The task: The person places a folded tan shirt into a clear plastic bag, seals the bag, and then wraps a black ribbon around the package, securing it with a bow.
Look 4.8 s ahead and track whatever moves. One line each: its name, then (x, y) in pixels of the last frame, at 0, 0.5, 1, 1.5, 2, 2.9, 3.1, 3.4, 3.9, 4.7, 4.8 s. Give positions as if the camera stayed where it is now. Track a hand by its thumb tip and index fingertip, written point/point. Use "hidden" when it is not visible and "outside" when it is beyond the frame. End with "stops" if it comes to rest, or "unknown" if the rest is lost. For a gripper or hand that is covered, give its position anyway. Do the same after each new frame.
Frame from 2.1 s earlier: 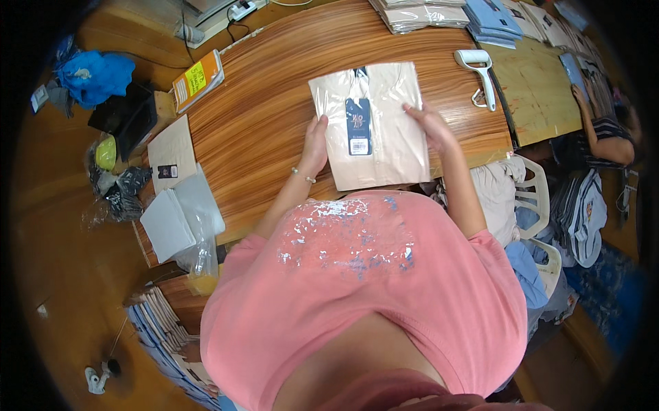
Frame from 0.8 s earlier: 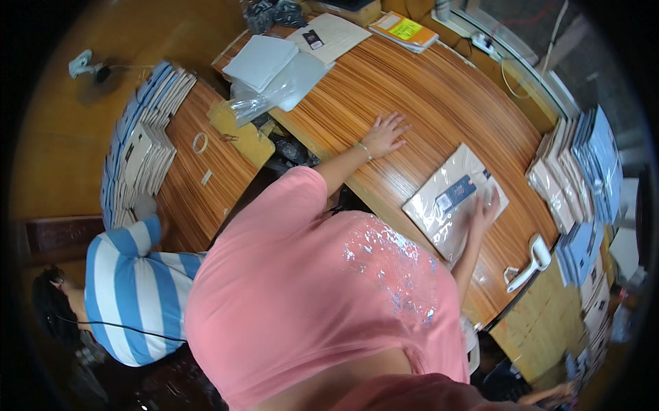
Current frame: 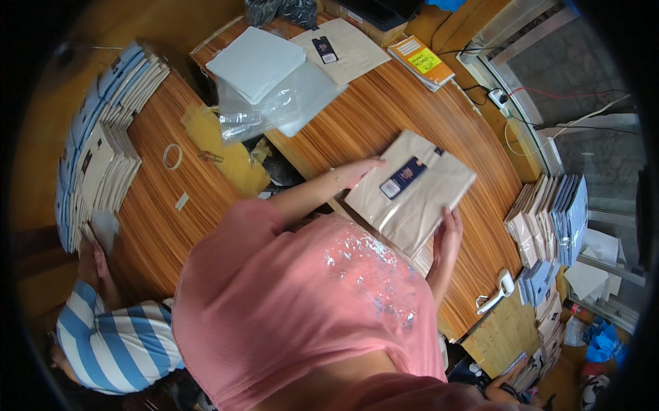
tan shirt in clear plastic bag: (411, 193) (339, 53) (338, 45) (345, 46) (345, 46) (345, 46) (345, 46) (344, 45) (361, 83) (392, 183) (390, 183)
folded tan shirt with dark tag: (340, 50) (340, 50) (340, 50) (340, 50) (340, 50) hidden hidden hidden (356, 78) (353, 84) (341, 56)
left hand: (388, 162)/(395, 168) (323, 63)/(320, 59) (342, 65)/(325, 57) (384, 196)/(399, 182) (388, 183)/(399, 166) (391, 203)/(389, 176) (354, 116)/(336, 101) (335, 53)/(332, 60) (351, 91)/(343, 83) (340, 83)/(331, 73) (337, 63)/(328, 55)
right hand: (447, 210)/(446, 199) (407, 182)/(405, 169) (408, 237)/(418, 230) (415, 271)/(429, 275) (419, 308)/(424, 304) (423, 288)/(424, 281) (433, 263)/(438, 257) (436, 249)/(447, 246) (440, 249)/(447, 245) (394, 217)/(405, 200) (395, 218)/(405, 202)

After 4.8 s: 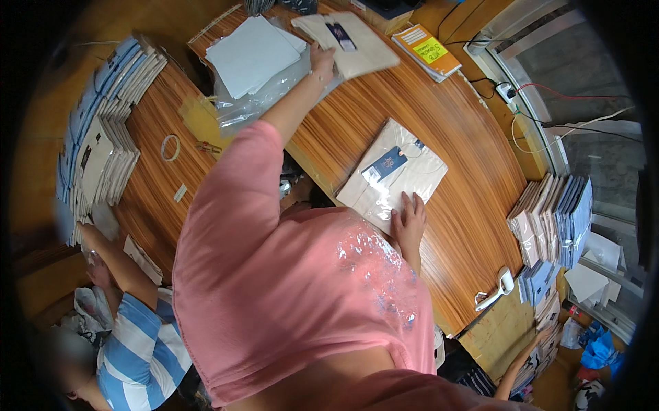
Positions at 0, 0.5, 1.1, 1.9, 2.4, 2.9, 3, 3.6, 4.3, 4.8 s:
tan shirt in clear plastic bag: (392, 176) (419, 230) stops
folded tan shirt with dark tag: (346, 44) (357, 55) stops
black ribbon: hidden hidden hidden hidden hidden (299, 160) (326, 145) (424, 158) (449, 187) (394, 176)
left hand: (342, 51)/(333, 43) (321, 150)/(323, 146) (290, 159)/(295, 148) (298, 156)/(300, 149) (298, 170)/(296, 163) (299, 159)/(297, 157) (333, 142)/(329, 136) (406, 109)/(405, 109) (420, 127)/(412, 123) (366, 136)/(356, 132)
right hand: (396, 212)/(406, 196) (410, 212)/(418, 197) (410, 211)/(419, 197) (416, 217)/(425, 203) (413, 212)/(423, 198) (410, 209)/(423, 196) (407, 205)/(428, 190) (432, 217)/(433, 203) (467, 244)/(467, 242) (436, 258)/(437, 255)

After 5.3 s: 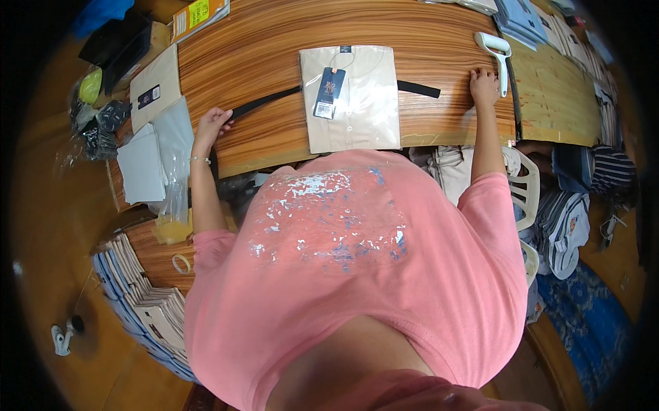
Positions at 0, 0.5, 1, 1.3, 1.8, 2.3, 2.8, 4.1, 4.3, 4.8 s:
black ribbon: (288, 92) (291, 95) (281, 101) (268, 107) (276, 102) (277, 103) (278, 101) (279, 100) (273, 101) (290, 86)
small metal thread snips: (487, 76) (486, 75) (385, 98) (280, 143) (278, 138) (283, 137) (287, 134) (314, 117) (407, 66) (467, 79)
left hand: (229, 111)/(227, 116) (232, 131)/(232, 130) (234, 136)/(236, 128) (244, 134)/(247, 116) (264, 135)/(265, 109) (270, 137)/(270, 109) (274, 135)/(273, 107) (269, 130)/(266, 98) (250, 125)/(242, 104) (252, 104)/(246, 101)
right hand: (474, 72)/(483, 69) (484, 79)/(489, 73) (401, 73)/(397, 69) (281, 133)/(283, 142) (273, 123)/(274, 131) (273, 123)/(278, 129) (281, 121)/(286, 127) (305, 101)/(306, 101) (395, 67)/(401, 59) (425, 88)/(433, 83)

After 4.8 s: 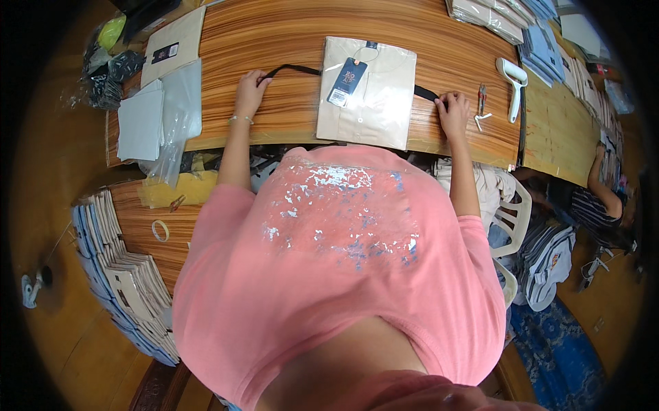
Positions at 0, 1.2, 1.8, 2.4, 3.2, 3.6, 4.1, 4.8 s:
black ribbon: (309, 70) (381, 83) (382, 85) (384, 88) (399, 90) (409, 88) (396, 88) (397, 82)
left hand: (268, 79)/(262, 76) (381, 89)/(382, 80) (386, 83)/(381, 87) (381, 88)/(375, 86) (405, 94)/(403, 90) (403, 79)/(407, 83) (395, 89)/(396, 85) (397, 83)/(399, 75)
right hand: (440, 100)/(448, 97) (393, 72)/(386, 61) (391, 86)/(394, 83) (403, 88)/(407, 87) (406, 86)/(406, 87) (415, 81)/(413, 83) (397, 102)/(401, 103) (401, 81)/(394, 78)

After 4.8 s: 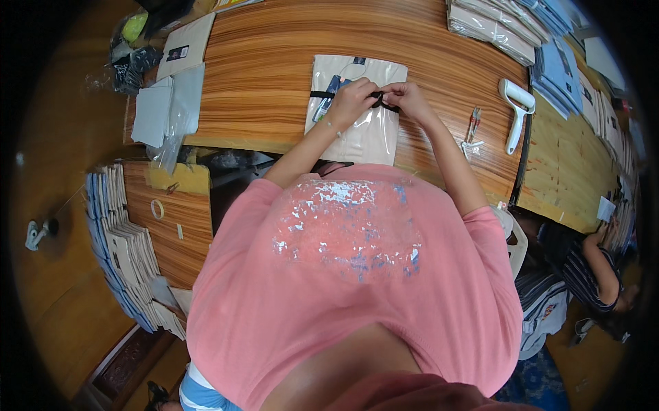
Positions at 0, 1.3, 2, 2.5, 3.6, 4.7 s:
tan shirt in clear plastic bag: (355, 109) (215, 38) (222, 62) (262, 61) (127, 230) (119, 122)
black ribbon: (378, 99) (196, 82) (221, 44) (278, 44) (128, 232) (126, 125)
left hand: (375, 99)/(377, 92) (198, 75)/(180, 56) (201, 75)/(196, 71) (218, 69)/(220, 62) (138, 259)/(153, 244) (142, 224)/(173, 221)
right hand: (384, 97)/(378, 94) (353, 61)/(359, 47) (343, 83)/(350, 66) (344, 73)/(356, 63) (326, 68)/(329, 73) (327, 88)/(329, 91)

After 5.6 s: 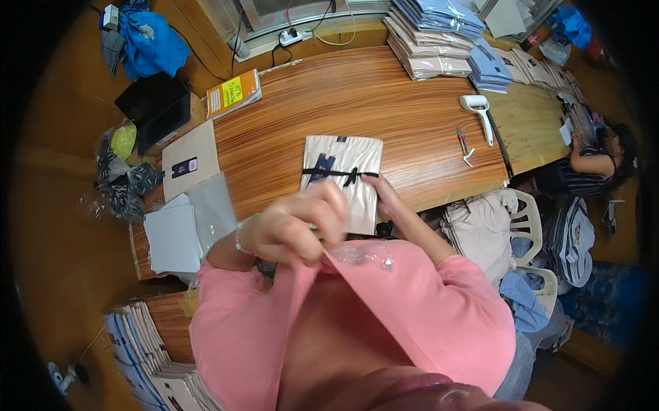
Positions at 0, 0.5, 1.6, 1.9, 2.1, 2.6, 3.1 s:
tan shirt in clear plastic bag: (341, 183) (447, 159) (396, 144) (468, 141) (535, 143) (508, 158) (512, 184)
black ribbon: (352, 175) (446, 154) (399, 139) (474, 141) (540, 140) (520, 156) (521, 174)
white lint roller: (479, 113) (479, 113) (477, 108) (471, 100) stops
left hand: (292, 276)/(328, 260) (315, 187)/(301, 174) (345, 173)/(341, 165) (393, 157)/(392, 151) (435, 146)/(426, 142) (388, 164)/(384, 156) (379, 158)/(389, 156)
right hand: (361, 181)/(356, 175) (384, 162)/(375, 160) (472, 115)/(481, 107) (474, 107)/(481, 100) (497, 140)/(502, 133) (484, 170)/(497, 168) (519, 193)/(524, 183)

